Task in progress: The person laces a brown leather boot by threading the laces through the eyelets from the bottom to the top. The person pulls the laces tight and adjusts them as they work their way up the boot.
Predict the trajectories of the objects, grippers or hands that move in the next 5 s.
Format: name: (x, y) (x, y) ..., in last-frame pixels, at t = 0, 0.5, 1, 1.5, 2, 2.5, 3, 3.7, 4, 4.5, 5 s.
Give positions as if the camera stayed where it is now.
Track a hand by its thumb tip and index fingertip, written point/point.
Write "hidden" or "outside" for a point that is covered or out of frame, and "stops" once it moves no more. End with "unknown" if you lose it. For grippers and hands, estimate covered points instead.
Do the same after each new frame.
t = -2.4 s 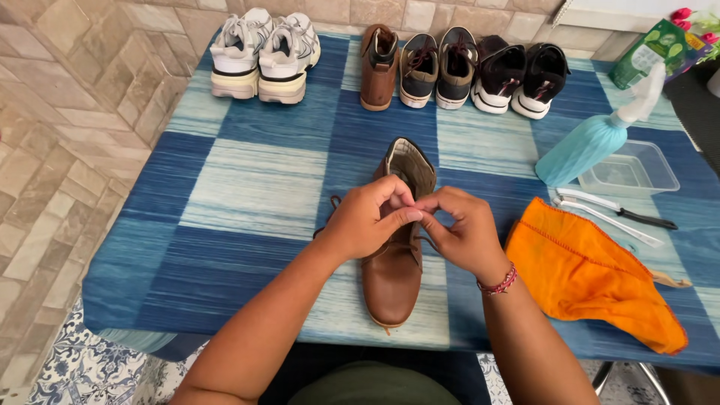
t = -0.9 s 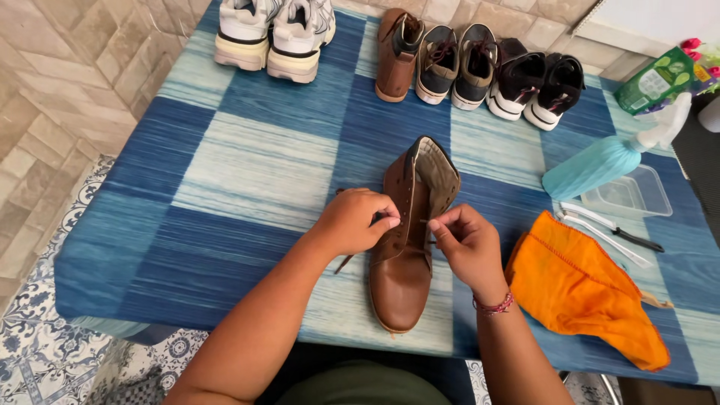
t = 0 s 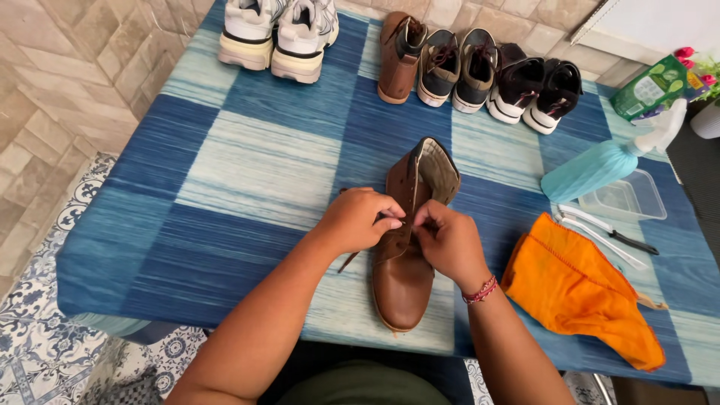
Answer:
left hand: (398, 223)/(398, 220) (400, 222)/(394, 219) (370, 169)/(368, 171) (396, 228)/(389, 220) (391, 204)/(388, 203) (401, 226)/(401, 211) (384, 193)/(384, 192) (393, 224)/(389, 217) (386, 190)/(387, 193) (398, 221)/(394, 207) (394, 219)/(390, 219)
right hand: (417, 232)/(416, 224) (413, 231)/(415, 221) (444, 218)/(446, 210) (441, 223)/(445, 218) (438, 226)/(441, 223) (434, 228)/(437, 224) (432, 232)/(434, 227) (436, 226)/(440, 224) (438, 221)/(442, 226) (429, 228)/(438, 231) (444, 222)/(452, 226)

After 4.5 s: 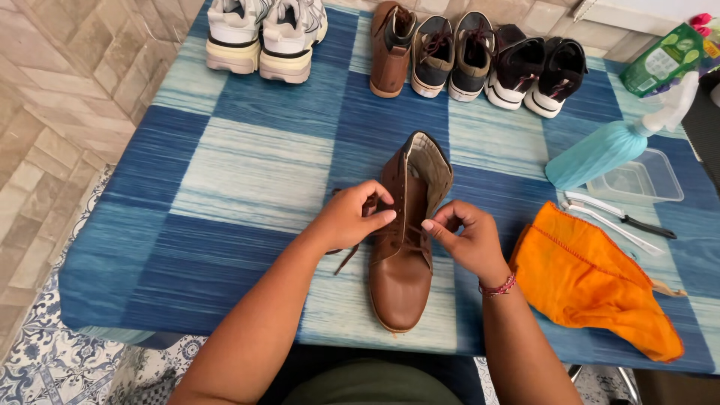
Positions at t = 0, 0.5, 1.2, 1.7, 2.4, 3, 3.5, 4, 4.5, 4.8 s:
dark brown shoelace: (407, 231) (406, 232) (366, 210) (365, 221) (407, 216) (422, 209) (417, 193) (399, 205) (412, 220) (407, 232)
left hand: (392, 218)/(387, 204) (388, 217)/(384, 216) (361, 181)/(349, 184) (358, 170)/(334, 177) (386, 205)/(384, 211) (383, 241)/(402, 185) (311, 148)/(343, 152) (304, 147)/(324, 144) (415, 215)/(416, 214) (418, 229)/(418, 227)
right hand: (424, 224)/(434, 226) (440, 216)/(449, 220) (369, 252)/(361, 232) (400, 219)/(398, 212) (437, 190)/(440, 195) (475, 160)/(462, 164) (472, 161)/(467, 165) (460, 201)/(458, 207) (444, 216)/(452, 218) (429, 211)/(444, 212)

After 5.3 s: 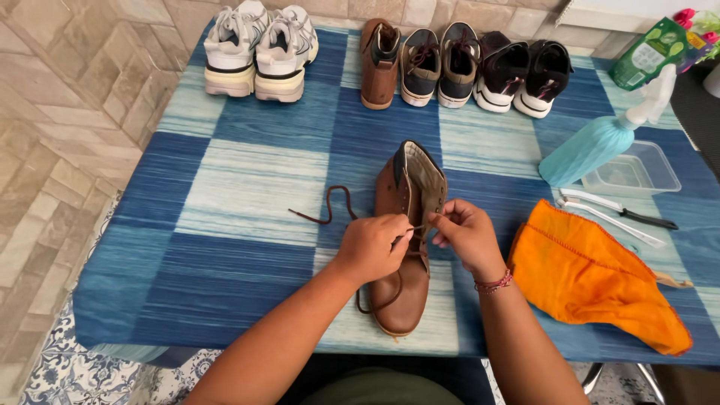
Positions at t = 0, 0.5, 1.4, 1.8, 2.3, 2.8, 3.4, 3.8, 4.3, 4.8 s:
dark brown shoelace: (412, 232) (417, 234) (419, 237) (426, 236) (418, 243) (408, 232) stops
left hand: (411, 233)/(401, 238) (410, 233)/(416, 232) (419, 233)/(422, 227) (434, 241)/(428, 228) (429, 235)/(430, 228) (422, 230)/(418, 229) (413, 223)/(411, 223) (431, 246)/(418, 217) (408, 222)/(404, 217) (412, 229)/(421, 221)
right hand: (432, 217)/(437, 220) (430, 218)/(437, 220) (430, 231)/(431, 231) (439, 225)/(439, 229) (420, 235)/(423, 230) (420, 239)/(420, 222) (415, 232)/(418, 220) (418, 233)/(421, 227) stops

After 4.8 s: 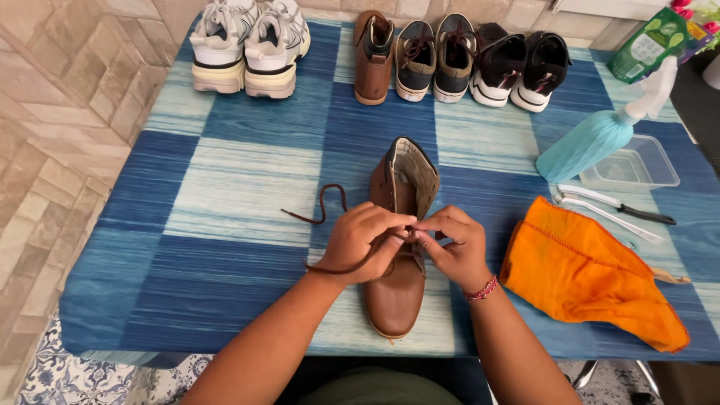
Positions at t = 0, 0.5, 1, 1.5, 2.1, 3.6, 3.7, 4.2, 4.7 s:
dark brown shoelace: (401, 233) (390, 232) (396, 231) (400, 236) (396, 232) (400, 224) (400, 221) (384, 232) (399, 231)
left hand: (407, 231)/(415, 223) (394, 218)/(392, 215) (403, 225)/(403, 225) (412, 234)/(413, 230) (405, 229)/(402, 230) (386, 205)/(388, 211) (361, 189)/(369, 205) (280, 160)/(311, 171) (404, 230)/(395, 237)
right hand: (411, 232)/(416, 226) (406, 233)/(408, 226) (407, 236)/(411, 222) (412, 234)/(414, 228) (406, 234)/(406, 228) (446, 224)/(442, 228) (448, 226)/(447, 232) (446, 233)/(450, 227) (397, 218)/(395, 213)

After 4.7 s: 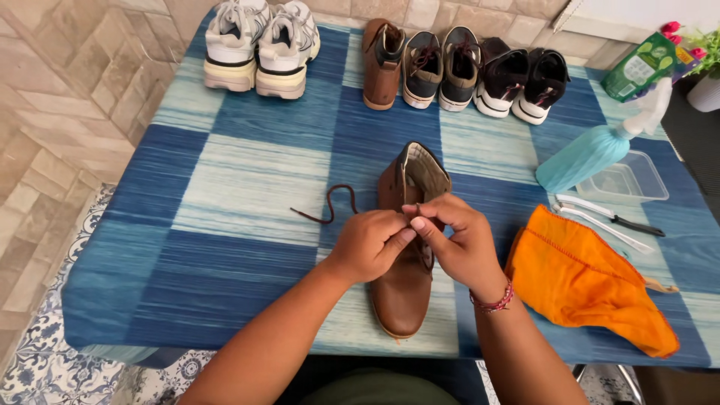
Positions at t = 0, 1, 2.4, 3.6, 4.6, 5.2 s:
dark brown shoelace: (411, 232) (400, 229) (399, 234) (395, 226) (393, 221) (386, 218)
left hand: (415, 232)/(405, 238) (393, 218)/(394, 212) (389, 219)/(382, 216) (374, 190)/(376, 196) (367, 189)/(370, 194) (355, 181)/(358, 187)
right hand: (411, 219)/(408, 214) (415, 224)/(414, 221) (426, 210)/(401, 198) (424, 210)/(403, 197) (435, 209)/(412, 199) (433, 209)/(411, 198)

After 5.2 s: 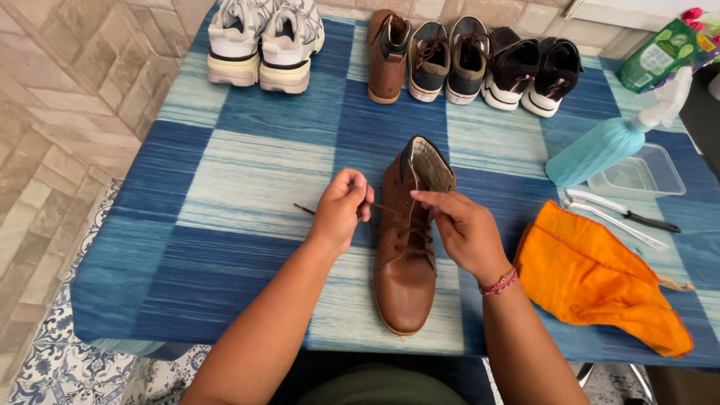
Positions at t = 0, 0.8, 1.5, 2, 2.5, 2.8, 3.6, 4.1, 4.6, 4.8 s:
dark brown shoelace: (391, 214) (375, 198) (357, 211) (398, 199) (408, 212) (415, 217) (430, 223) stops
left hand: (360, 177)/(363, 183) (334, 160)/(328, 161) (333, 160)/(325, 162) (391, 207)/(384, 189) (402, 199)/(408, 208) (409, 206)/(409, 220) (427, 218)/(422, 221) (425, 219)/(421, 219) stops
right hand: (439, 206)/(416, 194) (332, 238)/(328, 232) (341, 260)/(339, 256) (418, 205)/(421, 201) (413, 212)/(415, 208) (427, 206)/(429, 204) (438, 204)/(447, 202) stops

